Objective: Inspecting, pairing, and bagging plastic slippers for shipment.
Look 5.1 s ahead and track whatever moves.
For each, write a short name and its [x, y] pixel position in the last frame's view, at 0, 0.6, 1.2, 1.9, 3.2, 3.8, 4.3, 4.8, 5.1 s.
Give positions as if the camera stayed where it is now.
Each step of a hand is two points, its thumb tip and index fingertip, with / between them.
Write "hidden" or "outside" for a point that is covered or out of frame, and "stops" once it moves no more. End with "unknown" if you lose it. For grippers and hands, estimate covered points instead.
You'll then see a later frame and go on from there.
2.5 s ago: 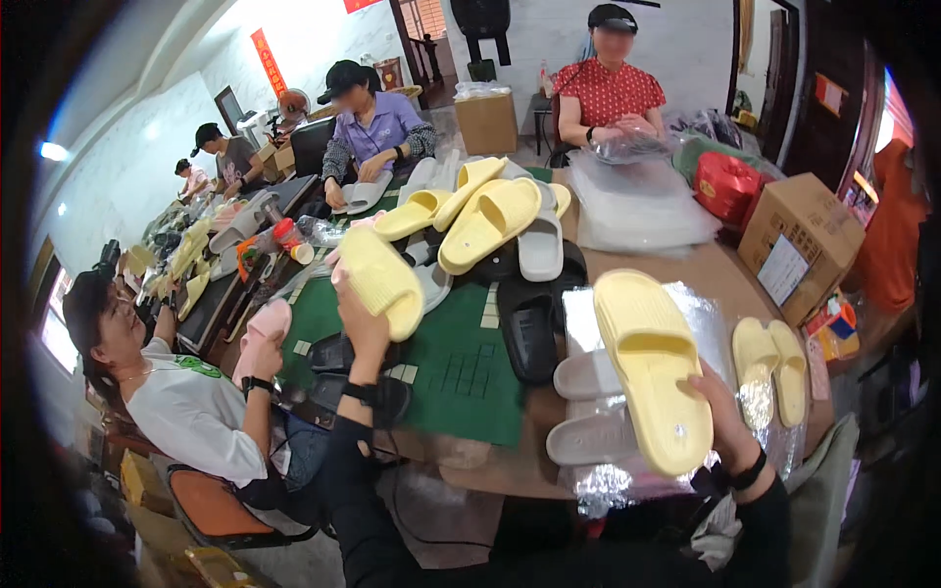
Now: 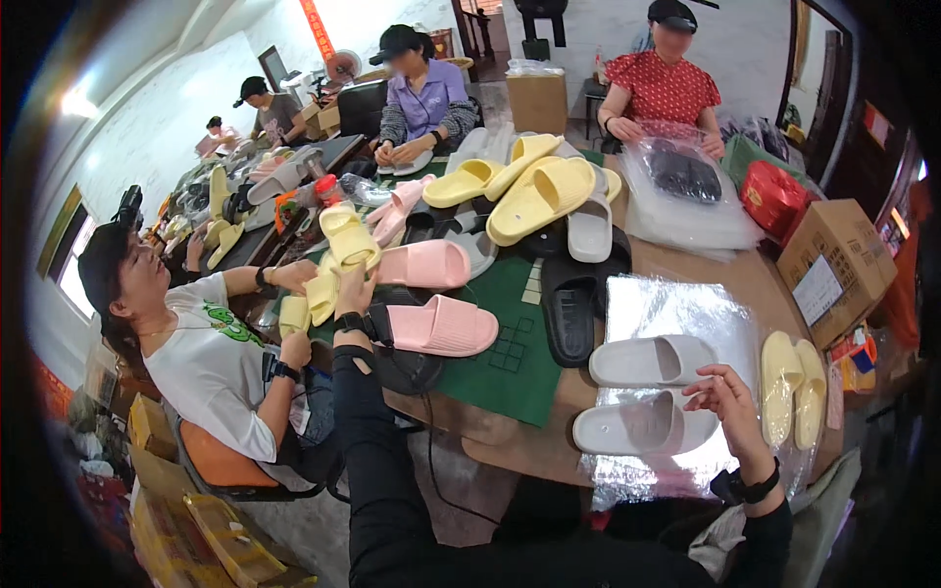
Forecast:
yellow slipper: [346, 232] [403, 253] [403, 253] [403, 253] [403, 253] hidden hidden hidden hidden
yellow slipper: [357, 247] [407, 267] [407, 267] [407, 267] [407, 267] hidden hidden hidden hidden
pair of light grey slippers: [647, 394] [647, 394] [647, 394] [651, 385] [683, 498] [690, 491] [702, 485] [707, 460] [704, 456]
clear plastic bag: hidden hidden hidden hidden [691, 370] [682, 370] [682, 381] [690, 392] [685, 386]
left hand: [389, 269]/[379, 248] [628, 356]/[642, 317] [705, 488]/[702, 471] [646, 484]/[661, 464] [646, 462]/[658, 439] [668, 423]/[675, 403] [684, 445]/[702, 421] [660, 444]/[680, 416] [676, 446]/[696, 423]
right hand: [717, 379]/[701, 374] [692, 431]/[690, 418] [654, 400]/[660, 372] [688, 373]/[690, 359] [704, 523]/[698, 497] [708, 514]/[704, 493] [700, 490]/[713, 480] [704, 470]/[714, 464] [696, 471]/[707, 468]

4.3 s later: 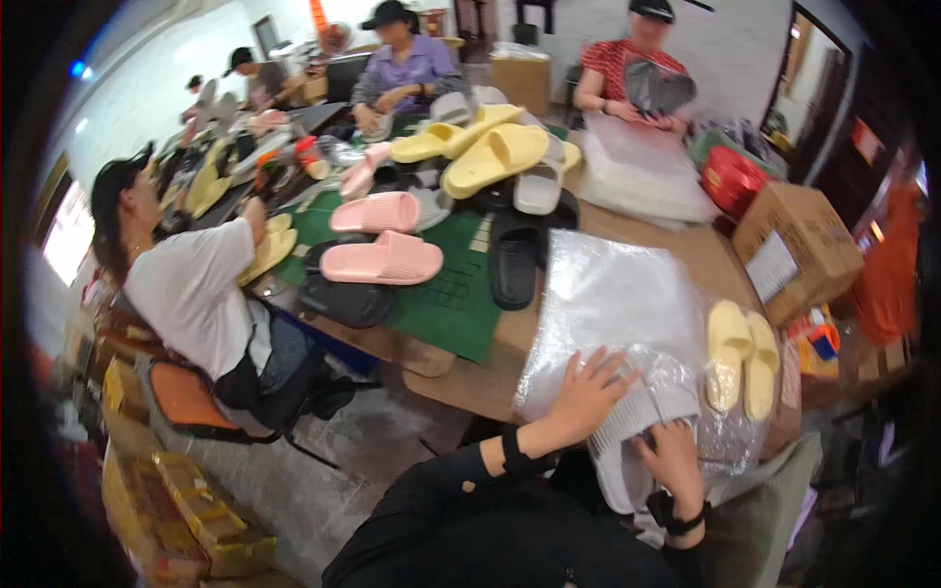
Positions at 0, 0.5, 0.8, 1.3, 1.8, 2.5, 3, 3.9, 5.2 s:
pair of light grey slippers: [641, 438] [640, 413] [636, 410] [621, 391] [634, 420] [627, 408] [642, 382] [628, 350] [734, 324]
pair of pink slippers: [379, 238] [379, 238] [379, 238] [379, 238] [379, 238] [379, 238] [379, 238] [379, 238] [479, 175]
clear plastic bag: [615, 332] [620, 342] [615, 338] [612, 333] [610, 336] [609, 326] [618, 335] [621, 339] [740, 341]
left hand: [618, 394]/[635, 370] [592, 392]/[611, 363] [610, 395]/[629, 370] [599, 404]/[627, 384] [593, 349]/[605, 322] [592, 356]/[607, 330] [623, 406]/[650, 385] [647, 416]/[667, 400] [496, 170]/[472, 153]
right hand: [639, 443]/[653, 434] [642, 422]/[653, 417] [634, 424]/[645, 422] [624, 410]/[633, 397] [655, 429]/[649, 419] [654, 426]/[648, 411] [643, 411]/[650, 397] [628, 435]/[645, 395] [772, 424]/[788, 405]

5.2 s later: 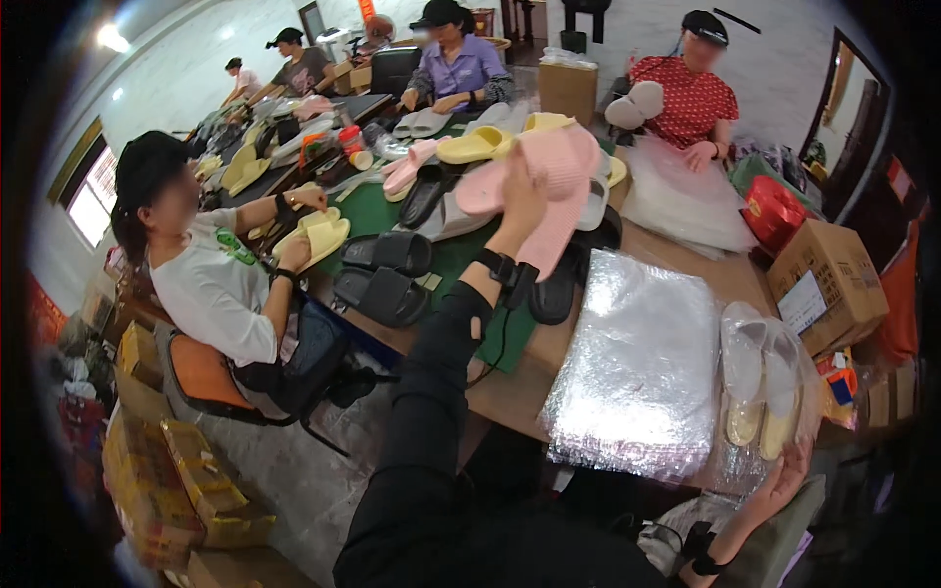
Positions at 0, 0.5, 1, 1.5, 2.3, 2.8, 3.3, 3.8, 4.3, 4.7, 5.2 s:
pair of light grey slippers: [762, 362] [764, 369] [745, 358] [745, 358] [745, 358] [742, 387] [768, 559] [740, 586] [760, 550] [784, 552] [709, 528]
bagged pair of yellow slippers: [760, 412] [760, 412] [760, 412] [760, 412] [760, 412] [777, 442] [842, 532] [803, 567] [834, 554] hidden [741, 561]
pair of pink slippers: [538, 184] [526, 222] stops
pair of black slippers: [382, 276] [382, 276] [381, 277] [417, 226] [638, 319] stops
clear plastic bag: [765, 379] [766, 386] [744, 375] [744, 375] [744, 375] [744, 404] [779, 570] outside [765, 565] [791, 564] [702, 538]
green woven sack: [772, 537] [772, 537] [772, 537] [772, 537] [772, 537] [765, 563] [722, 534] [768, 525] [794, 511] [763, 537] [774, 567]
left hand: [555, 181]/[532, 161] [469, 236]/[449, 218] [373, 258]/[352, 245] [398, 231]/[407, 238] [676, 521]/[691, 512] [645, 526]/[660, 519] [645, 542]/[659, 538] [625, 543]/[633, 543] [625, 535]/[629, 535] [619, 523]/[637, 543] [633, 520]/[640, 544]
right hand: [783, 466]/[801, 450] [745, 445]/[765, 423] [689, 443]/[703, 419] [732, 439]/[765, 434] [752, 467]/[747, 472] [761, 481]/[758, 487] unknown

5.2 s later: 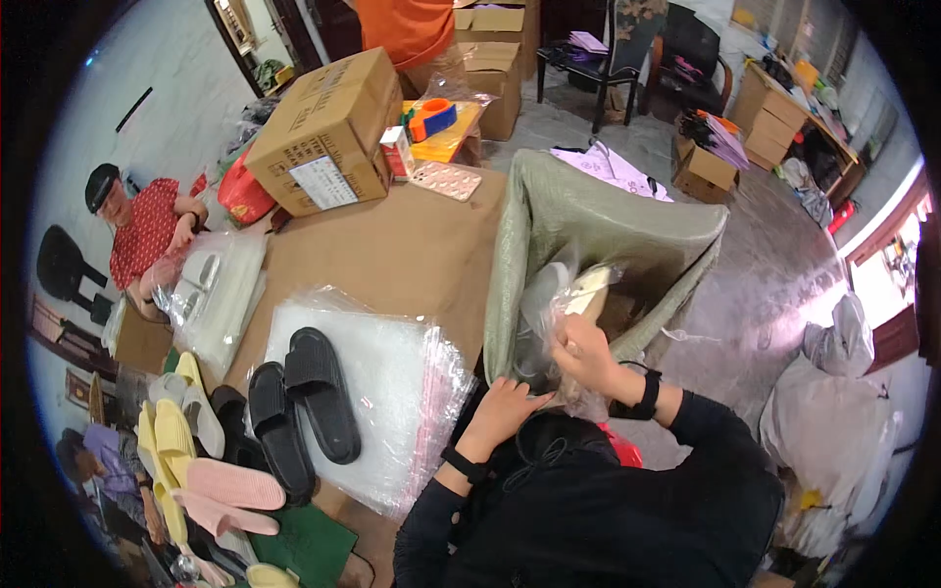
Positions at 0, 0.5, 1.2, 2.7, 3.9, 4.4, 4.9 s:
green woven sack: [603, 265] [599, 267] [599, 262] [603, 256] [578, 277] [607, 266] [607, 266]
left hand: [523, 407]/[555, 394] [527, 401]/[545, 383] [501, 416]/[510, 389] [484, 450]/[483, 429] [438, 447]/[415, 421] [444, 434]/[430, 419] [448, 430]/[439, 427]
right hand: [558, 347]/[566, 341] [540, 215]/[544, 192] [528, 179]/[537, 156] [524, 175]/[529, 166] [522, 177]/[515, 148] [333, 462]/[314, 447] [299, 421]/[304, 399]

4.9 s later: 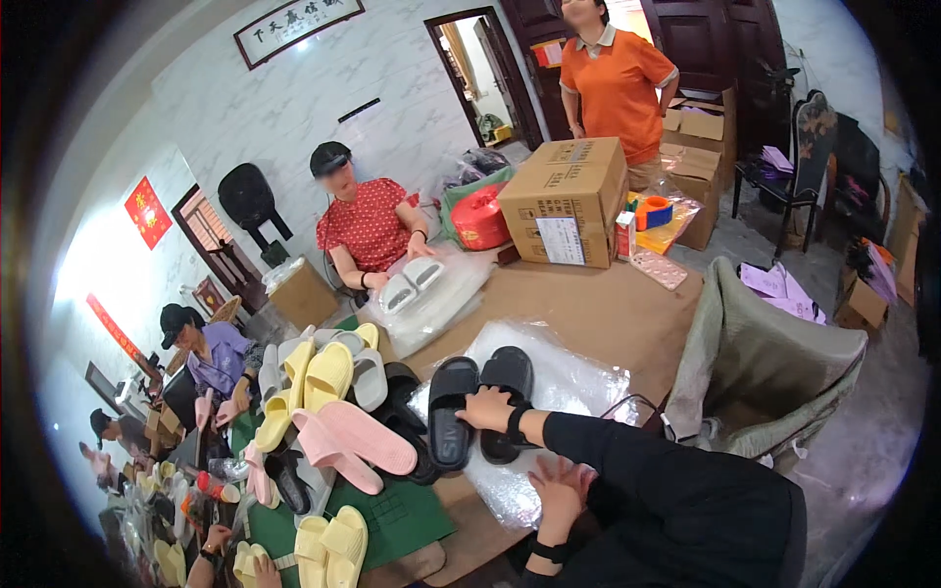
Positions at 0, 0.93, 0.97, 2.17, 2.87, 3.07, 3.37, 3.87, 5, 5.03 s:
pair of black slippers: [479, 407] [578, 436] [582, 433] [612, 426] [573, 417] [558, 405] [536, 397] [535, 411] [531, 406] [529, 406]
clear plastic bag: [532, 412] [508, 405] [509, 403] [506, 405] [530, 405] [533, 399] [529, 408] stops
left hand: [587, 474]/[579, 469] [567, 461]/[558, 442] [567, 451]/[557, 432] [529, 457]/[521, 441] [589, 466]/[594, 444] [603, 472]/[612, 450] [614, 481]/[624, 457] [558, 506]/[542, 480] [549, 489]/[525, 464] [550, 489]/[528, 464]
right hand: [458, 417]/[470, 403] [604, 450]/[575, 432] [607, 450]/[580, 431] [618, 438]/[611, 431] [583, 440]/[578, 429] [572, 432]/[568, 417] [538, 411]/[540, 399] [573, 441]/[569, 404] [575, 461]/[580, 453] [577, 462]/[577, 453]

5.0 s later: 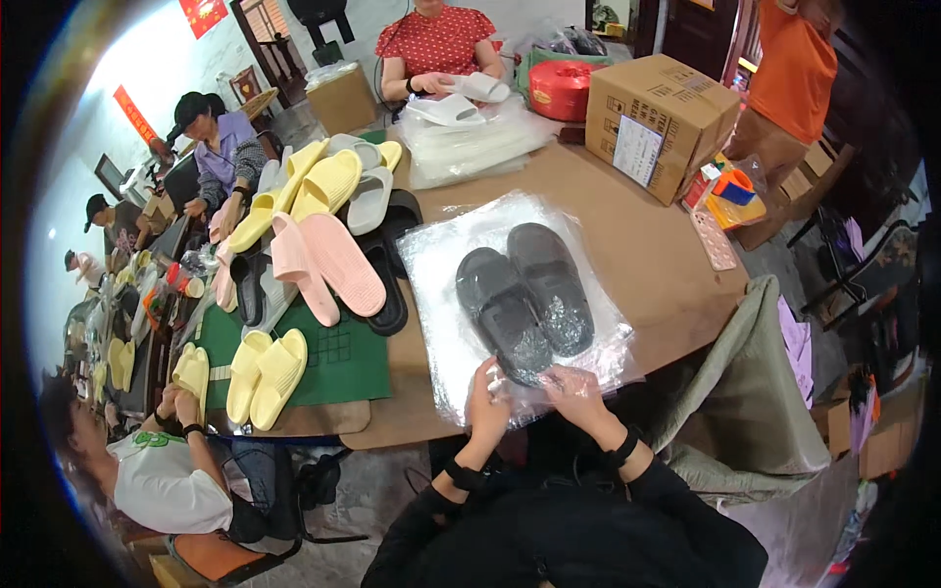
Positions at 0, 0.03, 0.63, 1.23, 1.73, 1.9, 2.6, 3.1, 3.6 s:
pair of black slippers: [525, 301] [524, 300] [525, 295] [576, 272] [642, 237] stops
clear plastic bag: [520, 306] [519, 304] [518, 305] [576, 283] [645, 250] [653, 254] stops
left hand: [500, 394]/[490, 357] [501, 394]/[492, 359] [536, 392]/[538, 384] [520, 388]/[526, 368] [402, 338]/[394, 318] [385, 334]/[370, 317] [356, 317]/[348, 314] [327, 298]/[334, 294] [335, 289]/[321, 287]
right hand: [540, 382]/[548, 376] [540, 384]/[545, 374] [549, 401]/[532, 408] [634, 315]/[627, 311] [670, 290]/[659, 279] [611, 336]/[612, 316] [530, 400]/[525, 379] [509, 411]/[507, 392] [506, 409]/[504, 390]

